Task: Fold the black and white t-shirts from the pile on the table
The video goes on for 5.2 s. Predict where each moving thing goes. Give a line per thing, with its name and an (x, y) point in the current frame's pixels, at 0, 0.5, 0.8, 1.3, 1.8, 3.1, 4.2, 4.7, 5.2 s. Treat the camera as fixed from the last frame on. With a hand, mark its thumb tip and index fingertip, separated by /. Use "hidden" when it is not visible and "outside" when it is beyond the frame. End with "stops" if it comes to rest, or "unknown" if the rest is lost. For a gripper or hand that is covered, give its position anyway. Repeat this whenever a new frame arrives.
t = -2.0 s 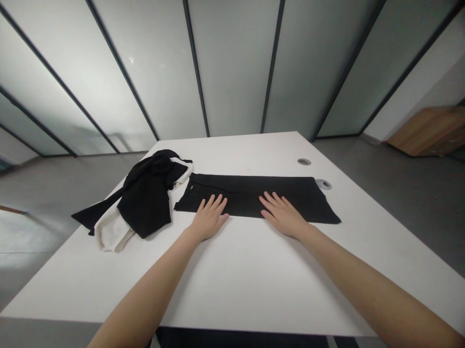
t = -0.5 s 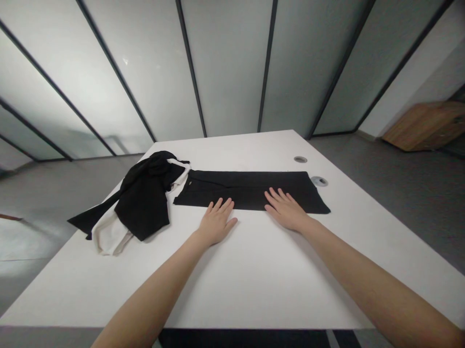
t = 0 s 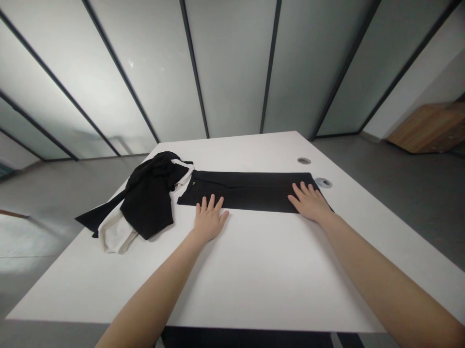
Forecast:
black trousers: (253, 191) (252, 192) (254, 195) (253, 202) (253, 198) (240, 186) (237, 188) (239, 196) (240, 215)
left hand: (226, 212)/(221, 198) (220, 194)/(209, 185) (219, 187)/(212, 177) (235, 195)/(226, 186) (240, 184)/(230, 175) (235, 194)/(235, 185) (243, 237)/(239, 238) (242, 231)/(236, 239) (231, 214)/(230, 223)
right hand: (289, 195)/(294, 184) (281, 208)/(289, 193) (277, 228)/(276, 218) (253, 250)/(252, 243) (245, 268)/(229, 245) (254, 224)/(249, 221) (253, 234)/(246, 232) (256, 220)/(258, 231) (257, 219)/(251, 224)

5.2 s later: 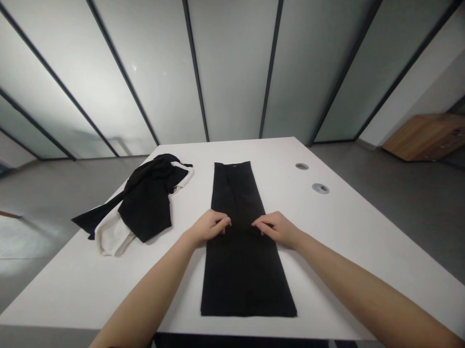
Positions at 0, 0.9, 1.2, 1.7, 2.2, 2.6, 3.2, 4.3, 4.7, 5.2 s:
black trousers: (240, 219) (241, 250) (241, 269) (242, 285) (243, 282) (243, 282) (241, 281) (235, 225) (229, 184) (230, 192)
left hand: (230, 218)/(229, 228) (224, 209)/(228, 210) (227, 215)/(226, 227) (228, 217)/(234, 219) (216, 211)/(223, 210) (220, 209)/(215, 205) (220, 212)/(216, 215) (213, 160)/(215, 158) (194, 150)/(201, 155) (215, 198)/(207, 194)
right hand: (256, 224)/(251, 229) (255, 216)/(248, 210) (257, 222)/(250, 224) (254, 226)/(250, 229) (256, 217)/(252, 213) (259, 210)/(263, 198) (261, 212)/(260, 211) (237, 163)/(234, 162) (255, 144)/(248, 155) (251, 199)/(251, 186)

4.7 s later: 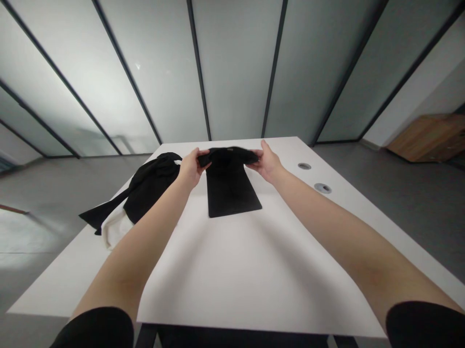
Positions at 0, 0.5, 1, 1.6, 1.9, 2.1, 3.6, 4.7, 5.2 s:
black trousers: (231, 180) (232, 189) (233, 189) (233, 189) (234, 189) (234, 188) (237, 187) (236, 191) (236, 208)
left hand: (198, 146)/(204, 152) (217, 194)/(209, 190) (215, 194)/(214, 188) (218, 196)/(216, 185) (219, 197)/(217, 184) (220, 197)/(220, 188) (217, 210)/(217, 201) (219, 204)/(218, 210) (232, 217)/(230, 227)
right hand: (257, 141)/(250, 152) (252, 195)/(252, 183) (252, 197)/(249, 189) (251, 192)/(248, 185) (253, 192)/(249, 185) (252, 192)/(250, 184) (259, 194)/(260, 189) (260, 195)/(254, 196) (236, 213)/(243, 221)

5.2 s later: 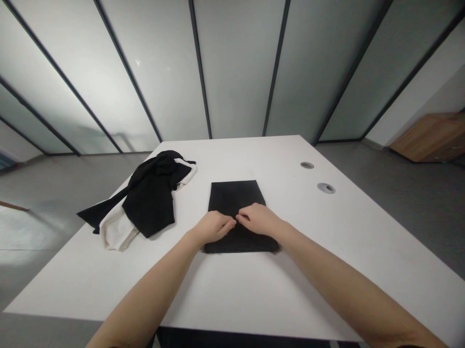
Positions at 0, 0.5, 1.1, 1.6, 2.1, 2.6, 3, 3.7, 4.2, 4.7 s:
black trousers: (238, 211) (236, 215) (242, 243) (241, 241) (242, 242) (241, 261) (242, 273) (242, 268) (241, 251) (239, 246)
left hand: (234, 221)/(231, 230) (233, 219)/(235, 206) (233, 216)/(235, 205) (220, 203)/(213, 193) (229, 209)/(232, 200) (226, 210)/(225, 208) (225, 218)/(217, 213) (219, 211)/(207, 211) (213, 198)/(204, 203) (211, 195)/(207, 205)
right hand: (238, 216)/(244, 225) (238, 215)/(234, 204) (237, 215)/(234, 204) (249, 201)/(250, 191) (240, 208)/(234, 198) (243, 209)/(243, 203) (248, 215)/(250, 209) (250, 210)/(252, 206) (255, 199)/(259, 199) (254, 196)/(253, 200)

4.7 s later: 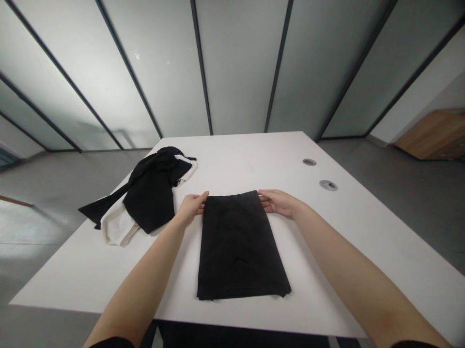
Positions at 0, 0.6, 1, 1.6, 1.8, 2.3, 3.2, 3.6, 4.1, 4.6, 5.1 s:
black trousers: (239, 243) (239, 240) (239, 234) (239, 232) (238, 232) (239, 230) (236, 219) (235, 219) (245, 209) (243, 204) (269, 184)
left hand: (212, 192)/(208, 202) (217, 193)/(218, 197) (211, 192)/(208, 193) (210, 189)/(211, 192) (209, 188)/(209, 191) (212, 189)/(210, 191) (223, 201)/(219, 187) (232, 211)/(227, 198) (237, 219)/(238, 205) (213, 195)/(219, 188) (222, 205)/(232, 204)
right hand: (255, 193)/(254, 197) (248, 196)/(248, 199) (253, 187)/(252, 193) (255, 186)/(254, 191) (255, 187)/(254, 191) (256, 186)/(256, 189) (244, 201)/(243, 186) (237, 211)/(235, 197) (251, 197)/(248, 188) (215, 239)/(218, 217) (248, 202)/(250, 196)

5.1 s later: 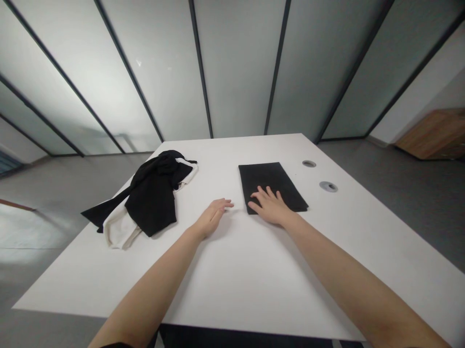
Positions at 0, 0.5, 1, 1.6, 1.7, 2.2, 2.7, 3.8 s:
black trousers: (269, 186) (320, 179) (326, 177) (331, 177) stops
black t-shirt: (153, 193) (153, 193) (153, 193) (153, 193) (153, 193) (153, 191) (196, 202) (219, 229)
left hand: (223, 207)/(232, 206) (225, 209)/(234, 212) (226, 209)/(234, 213) (212, 198)/(213, 197) (197, 193)/(197, 189) (167, 198)/(169, 188) (233, 217)/(237, 221) (221, 204)/(224, 208)
right hand: (249, 204)/(251, 198) (300, 185)/(303, 181) (296, 183)/(300, 178) (297, 184)/(297, 180) (289, 185)/(287, 180) (276, 192)/(269, 191) (275, 191)/(269, 192) (231, 220)/(230, 216)

